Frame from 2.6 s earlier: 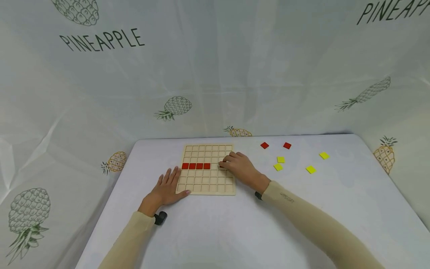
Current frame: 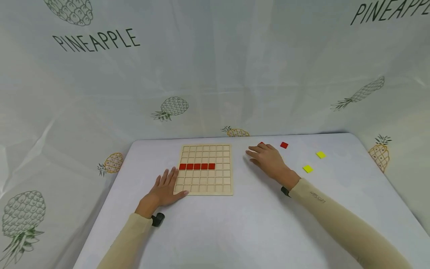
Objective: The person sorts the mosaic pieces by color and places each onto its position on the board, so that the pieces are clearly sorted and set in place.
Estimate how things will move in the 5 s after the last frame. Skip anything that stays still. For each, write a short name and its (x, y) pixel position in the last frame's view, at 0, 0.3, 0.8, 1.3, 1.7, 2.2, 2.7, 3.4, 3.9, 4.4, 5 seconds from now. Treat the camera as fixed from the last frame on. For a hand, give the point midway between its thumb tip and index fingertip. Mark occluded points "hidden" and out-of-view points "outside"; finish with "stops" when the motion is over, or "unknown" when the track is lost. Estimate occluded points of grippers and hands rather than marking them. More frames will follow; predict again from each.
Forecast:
red square tile: (284, 145) (284, 145) (284, 145) (283, 146) (284, 145) hidden hidden (258, 149) (241, 157) (225, 163) (217, 165)
right hand: (251, 157) (264, 155) (281, 152) (286, 149) (286, 147) (286, 149) (287, 151) (261, 154) (244, 161) (228, 166) (220, 168)

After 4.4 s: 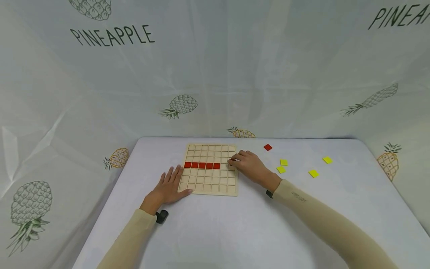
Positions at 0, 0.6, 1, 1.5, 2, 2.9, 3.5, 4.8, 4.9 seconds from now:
red square tile: (267, 147) (267, 147) (267, 147) (267, 147) (267, 147) (267, 148) hidden (247, 158) (245, 159)
right hand: (233, 166) (225, 168) (224, 169) (224, 171) (240, 163) (270, 151) (270, 151) (250, 161) (249, 162)

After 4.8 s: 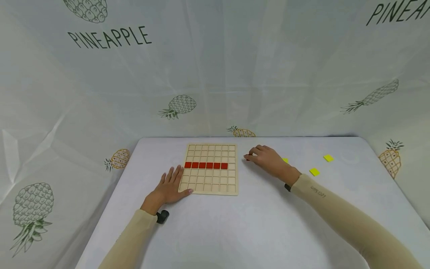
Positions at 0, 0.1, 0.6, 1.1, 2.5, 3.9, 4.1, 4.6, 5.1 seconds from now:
red square tile: (247, 158) (245, 158) (236, 163) (231, 166) stops
right hand: (250, 161) (249, 162) (241, 166) (233, 168) (236, 169) (284, 172) (284, 173) (285, 174) (282, 172)

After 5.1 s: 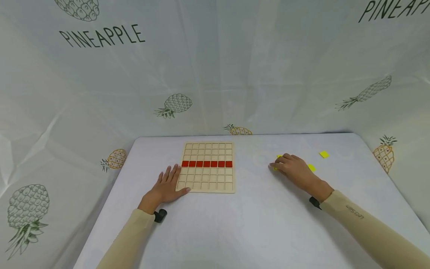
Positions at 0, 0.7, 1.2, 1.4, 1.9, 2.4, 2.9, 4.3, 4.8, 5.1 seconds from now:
yellow square tile: (275, 167) (237, 168) (214, 169) (209, 170) (196, 170) (185, 169) stops
right hand: (278, 170) (239, 171) (215, 172) (210, 173) (196, 172) (185, 170) (181, 172) (200, 173) (229, 170) (247, 165)

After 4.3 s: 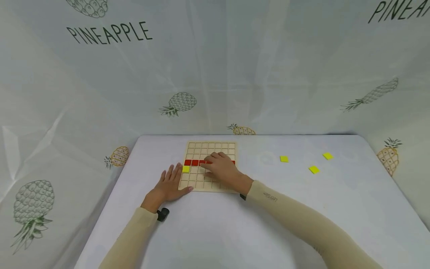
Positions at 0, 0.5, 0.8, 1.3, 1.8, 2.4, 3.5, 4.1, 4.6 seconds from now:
yellow square tile: (284, 158) (284, 158) (284, 158) (284, 159) (284, 160) (283, 161) (263, 159) (231, 164) (208, 165)
right hand: (203, 172) (232, 169) (250, 165) (274, 161) (284, 161) (285, 162) (265, 161) (233, 166) (208, 168)

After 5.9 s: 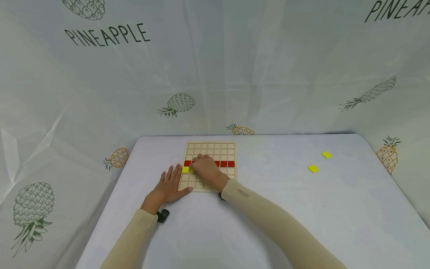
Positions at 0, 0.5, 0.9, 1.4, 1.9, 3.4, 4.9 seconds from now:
yellow square tile: (313, 169) (313, 169) (313, 169) (313, 169) (313, 169) (313, 171) (252, 169)
right hand: (192, 171) (193, 173) (203, 169) (233, 170) (261, 171) (318, 174) (257, 173)

